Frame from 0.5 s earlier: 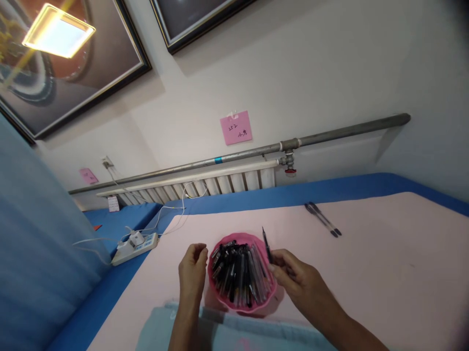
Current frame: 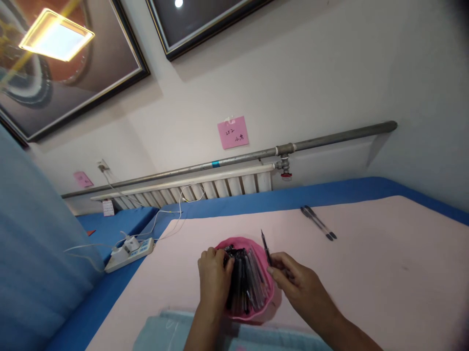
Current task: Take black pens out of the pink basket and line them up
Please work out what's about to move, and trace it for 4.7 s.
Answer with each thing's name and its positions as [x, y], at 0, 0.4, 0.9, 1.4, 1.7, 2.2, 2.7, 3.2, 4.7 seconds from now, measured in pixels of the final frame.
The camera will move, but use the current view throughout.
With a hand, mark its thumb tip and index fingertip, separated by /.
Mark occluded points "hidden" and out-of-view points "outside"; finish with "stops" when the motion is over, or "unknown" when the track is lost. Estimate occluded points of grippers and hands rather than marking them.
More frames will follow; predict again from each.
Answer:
black gel pen with clear barrel: [270, 262] [269, 265] [250, 278] [250, 277] [254, 279] [259, 279] [275, 259] [278, 255] [286, 252]
black pen grip: hidden hidden [222, 251] [234, 256] [245, 265] [256, 252] [266, 240] [273, 233] [299, 240]
left hand: [228, 258]/[229, 259] [226, 266]/[229, 265] [223, 250]/[220, 248] [232, 254]/[230, 253] [243, 256]/[241, 260] [246, 259]/[248, 263] [223, 249]/[225, 251] [229, 249]/[231, 251] [271, 268]/[266, 265]
right hand: [270, 266]/[267, 267] [270, 266]/[266, 269] [262, 289]/[256, 294] [262, 290]/[258, 296] [261, 290]/[256, 294] [261, 281]/[257, 284] [273, 261]/[268, 260] [275, 256]/[275, 261] [277, 253]/[281, 258]

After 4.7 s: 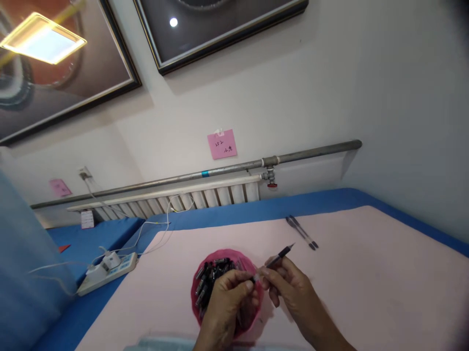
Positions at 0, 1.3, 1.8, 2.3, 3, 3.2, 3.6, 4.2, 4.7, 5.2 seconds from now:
black pen grip: [284, 253] [287, 254] [286, 254] [286, 254] [284, 252] [284, 252] [284, 248] [277, 246] stops
left hand: [257, 282]/[253, 279] [253, 276]/[250, 276] [252, 276]/[249, 285] [253, 276]/[254, 290] [256, 279]/[254, 297] [257, 279]/[254, 295] [196, 260]/[196, 266] [202, 268]/[206, 264] [212, 273]/[218, 269] [213, 277]/[221, 271]
right hand: [263, 266]/[267, 271] [263, 266]/[268, 273] [262, 266]/[266, 275] [262, 266]/[267, 275] [262, 267]/[269, 276] [265, 265]/[275, 275] [272, 263]/[273, 273] [270, 263]/[277, 278] stops

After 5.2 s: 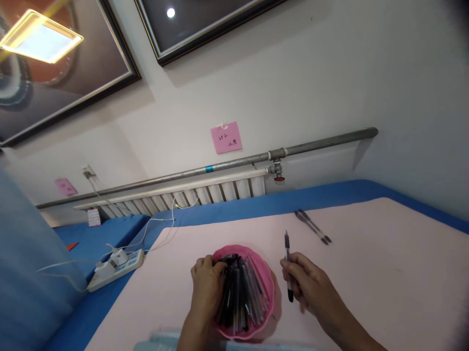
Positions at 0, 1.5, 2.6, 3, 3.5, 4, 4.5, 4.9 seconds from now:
black gel pen with clear barrel: [289, 267] [262, 281] [260, 283] [261, 284] [260, 287] stops
black pen grip: [287, 241] [248, 275] stops
left hand: [221, 273]/[228, 267] [232, 270]/[236, 266] [237, 263]/[236, 267] [239, 263]/[240, 266] stops
right hand: [282, 260]/[292, 276] [270, 284]/[255, 277] [271, 294]/[257, 286] [265, 290]/[254, 284] [262, 292]/[251, 287] [260, 291]/[251, 287] [261, 290]/[251, 287] [260, 292]/[251, 291]

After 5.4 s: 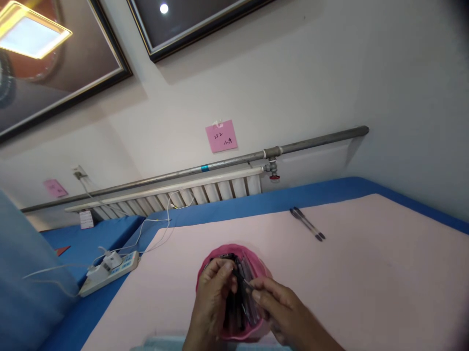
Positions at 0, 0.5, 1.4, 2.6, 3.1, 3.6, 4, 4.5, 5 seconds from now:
black gel pen with clear barrel: [252, 288] [268, 264] [254, 291] [318, 226] [312, 219] [314, 221] stops
black pen grip: [251, 263] [258, 252] hidden hidden hidden hidden hidden hidden hidden
pen cap: hidden hidden [219, 264] [307, 216] [302, 212] [306, 213] [305, 211] [301, 212] [301, 212]
left hand: [226, 259]/[230, 262] [203, 268]/[205, 270] [213, 259]/[211, 260] [239, 268]/[239, 266] unknown
right hand: [254, 285]/[249, 291] [270, 265]/[267, 271] [251, 295]/[245, 298] [329, 234]/[321, 229] [316, 224]/[319, 220] [323, 223]/[317, 220] [325, 226]/[315, 220] [330, 219]/[321, 216] [276, 263]/[269, 263]

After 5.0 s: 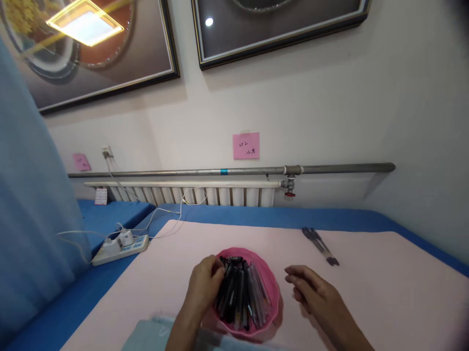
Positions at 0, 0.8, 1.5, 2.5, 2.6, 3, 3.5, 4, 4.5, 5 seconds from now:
clear pen barrel: hidden hidden [228, 265] [237, 274] [234, 264] [247, 271] [257, 278] [275, 291] stops
black ink refill: hidden hidden hidden hidden hidden [251, 261] [292, 241] [312, 253] stops
left hand: [222, 269]/[224, 271] [222, 293]/[223, 290] [223, 281]/[224, 281] [235, 287]/[234, 288] [237, 279]/[235, 283] [251, 269]/[247, 271] [259, 288]/[264, 284] [277, 301]/[280, 308] stops
right hand: [290, 272]/[281, 272] [287, 279]/[280, 281] [279, 284]/[270, 287] [281, 286]/[271, 289] [277, 288]/[270, 292] [266, 302]/[264, 300] [291, 265]/[291, 267] [296, 264]/[296, 274] [294, 265]/[296, 275] [294, 268]/[296, 277]

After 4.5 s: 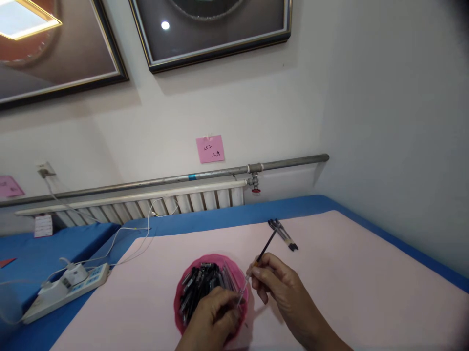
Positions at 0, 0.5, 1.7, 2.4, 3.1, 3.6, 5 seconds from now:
clear pen barrel: [241, 295] [241, 297] [231, 290] [232, 289] [251, 267] [253, 265] [216, 311]
black ink refill: [265, 249] [264, 248] [227, 241] [231, 276] [252, 262] [255, 259] [214, 305]
left hand: [241, 308]/[247, 312] [241, 308]/[247, 313] [234, 294]/[241, 290] [239, 300]/[243, 305] [184, 291]/[188, 292] [198, 328]/[203, 324] [204, 273]/[202, 272]
right hand: [252, 265]/[255, 274] [253, 267]/[256, 275] [241, 285]/[237, 289] [233, 290]/[231, 295] [249, 267]/[253, 271] [252, 263]/[255, 267] [227, 337]/[227, 341]

